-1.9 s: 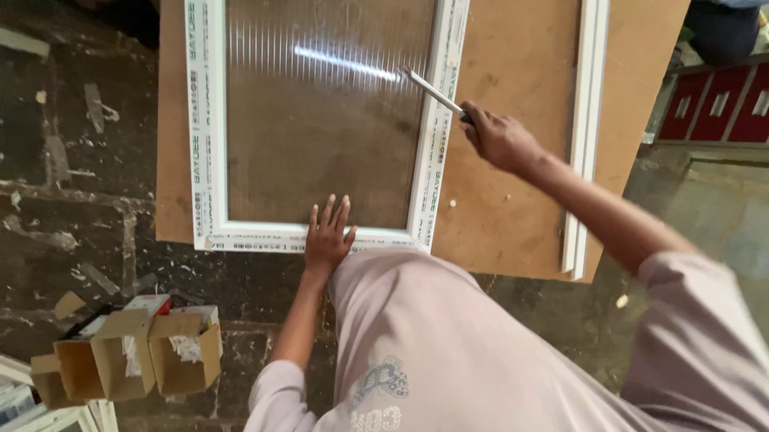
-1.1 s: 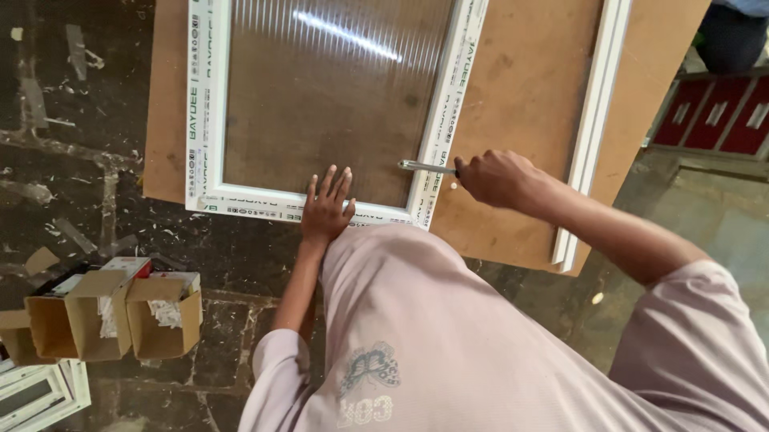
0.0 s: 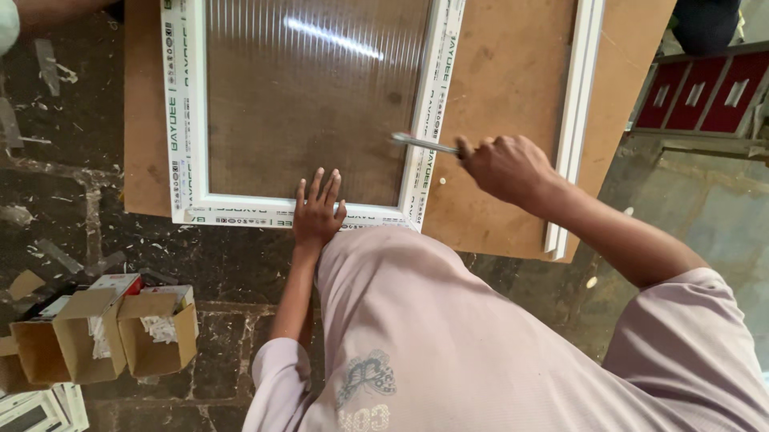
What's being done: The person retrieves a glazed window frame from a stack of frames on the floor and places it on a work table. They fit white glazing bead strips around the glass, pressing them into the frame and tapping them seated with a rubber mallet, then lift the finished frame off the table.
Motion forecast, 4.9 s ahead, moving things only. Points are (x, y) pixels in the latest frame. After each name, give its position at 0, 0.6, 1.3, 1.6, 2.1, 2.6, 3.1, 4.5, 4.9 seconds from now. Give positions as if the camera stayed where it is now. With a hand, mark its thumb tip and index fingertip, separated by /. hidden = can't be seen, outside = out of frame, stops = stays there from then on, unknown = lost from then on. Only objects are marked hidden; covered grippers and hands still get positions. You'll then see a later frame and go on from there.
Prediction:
small mallet with black grip: (449, 149) (437, 145) (480, 179) (449, 186) (452, 209) (416, 218) (423, 211) (504, 159) (459, 152)
left hand: (342, 202)/(336, 174) (342, 200)/(337, 173) (340, 200)/(336, 173) (340, 199)/(338, 172) (339, 199)/(337, 173) (338, 198)/(339, 175) (361, 210)/(352, 182) (449, 185)/(447, 169) (455, 202)/(452, 202)
right hand: (471, 163)/(479, 150) (451, 167)/(451, 141) (496, 194)/(499, 181) (453, 199)/(451, 180) (459, 221)/(458, 205) (434, 244)/(433, 223) (433, 248)/(437, 243) (512, 173)/(523, 173) (487, 177)/(489, 174)

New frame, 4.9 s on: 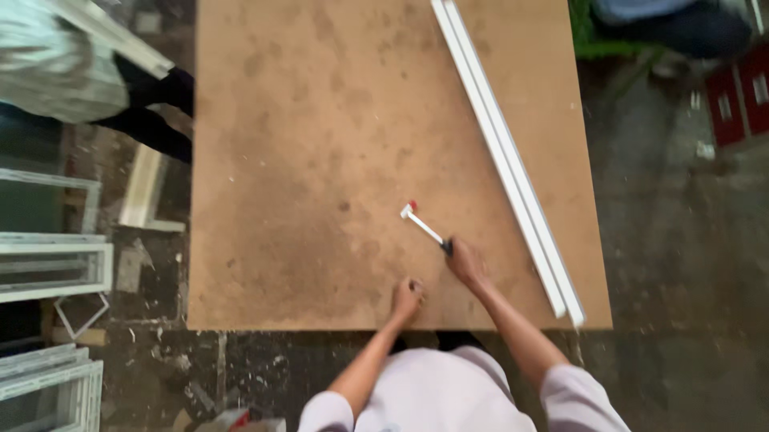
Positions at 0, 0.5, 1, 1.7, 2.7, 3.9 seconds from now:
small mallet with black grip: (434, 234) (418, 295) (460, 291) (401, 305) (496, 302) (506, 302)
left hand: (423, 277)/(424, 279) (442, 310)/(450, 319) outside (344, 348)/(352, 344) (304, 396)/(308, 381) (352, 422)/(355, 408)
right hand: (445, 246)/(448, 243) (430, 315)/(433, 306) (448, 306)/(453, 311) (401, 321)/(409, 341) (490, 314)/(510, 308) outside

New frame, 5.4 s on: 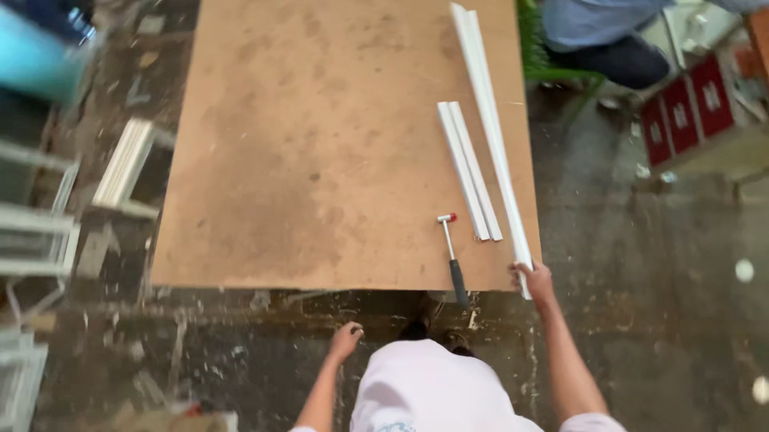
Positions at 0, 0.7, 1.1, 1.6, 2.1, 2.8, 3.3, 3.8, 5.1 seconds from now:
pair of long white glazing beads: (493, 132) (485, 153) (428, 189) hidden hidden hidden hidden hidden hidden
left hand: (371, 320)/(369, 316) outside (311, 429)/outside outside outside outside outside outside outside
right hand: (513, 257)/(510, 256) (498, 252)/(515, 236) (381, 304)/(380, 278) (273, 331)/(268, 315) unknown

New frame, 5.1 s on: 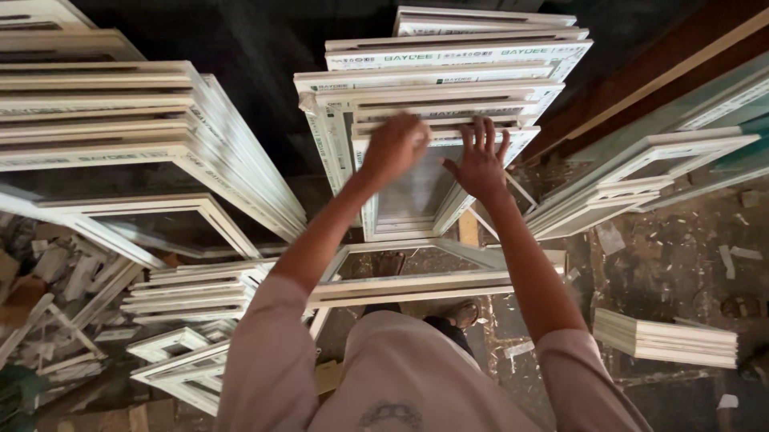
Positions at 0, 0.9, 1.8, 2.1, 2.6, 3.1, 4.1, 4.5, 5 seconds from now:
large empty white window frame: (457, 54) (445, 97) (449, 185) (454, 170) (531, 174) (603, 231) (613, 384) (629, 388) (630, 383)
bunch of white window frames: (427, 138) (435, 216) (445, 277) (445, 277) (445, 277) (445, 277) (432, 207) (424, 139) (437, 140)
left hand: (436, 142)/(428, 133) (453, 209)/(428, 186) (374, 198)/(362, 158) (360, 178)/(356, 151) (383, 183)/(384, 146) (480, 213)/(493, 173) (457, 204)/(447, 168) (442, 112)/(436, 80) (449, 91)/(442, 68)
right hand: (440, 161)/(462, 122) (483, 75)/(504, 11) (514, 187)/(526, 143) (522, 171)/(535, 143) (627, 153)/(645, 118) (678, 240)/(688, 221) outside outside outside

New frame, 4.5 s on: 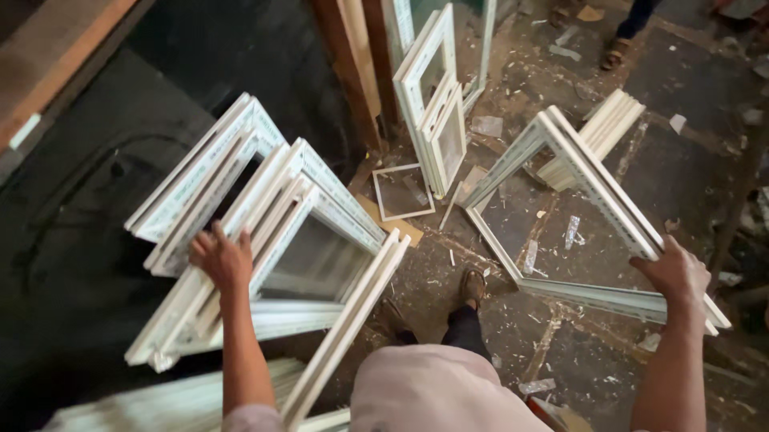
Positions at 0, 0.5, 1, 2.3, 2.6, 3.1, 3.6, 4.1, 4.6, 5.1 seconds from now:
large empty white window frame: (579, 226) (575, 221) (580, 233) outside outside outside outside outside outside outside
left hand: (247, 230)/(215, 221) (230, 219)/(208, 213) (348, 262)/(343, 259) outside outside outside outside outside outside outside
right hand: (629, 261)/(658, 242) (637, 249)/(672, 240) (605, 243)/(634, 215) outside outside outside outside outside outside outside

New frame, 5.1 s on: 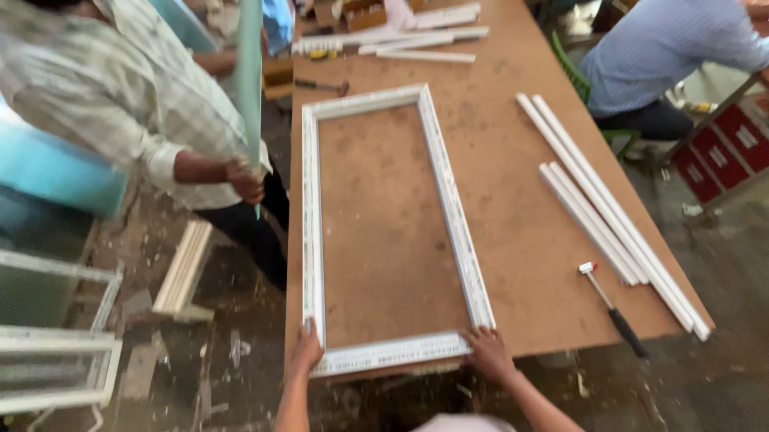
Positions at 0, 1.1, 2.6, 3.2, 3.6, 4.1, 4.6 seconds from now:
left hand: (324, 344)/(312, 311) outside (390, 423)/outside (392, 399)/(394, 407) (408, 406)/(408, 407) (468, 396)/(466, 397) outside
right hand: (462, 357)/(458, 328) (479, 372)/(479, 367) (483, 378)/(478, 382) (485, 384)/(478, 383) (512, 347)/(513, 351) (606, 308)/(606, 304) (610, 265)/(628, 254)

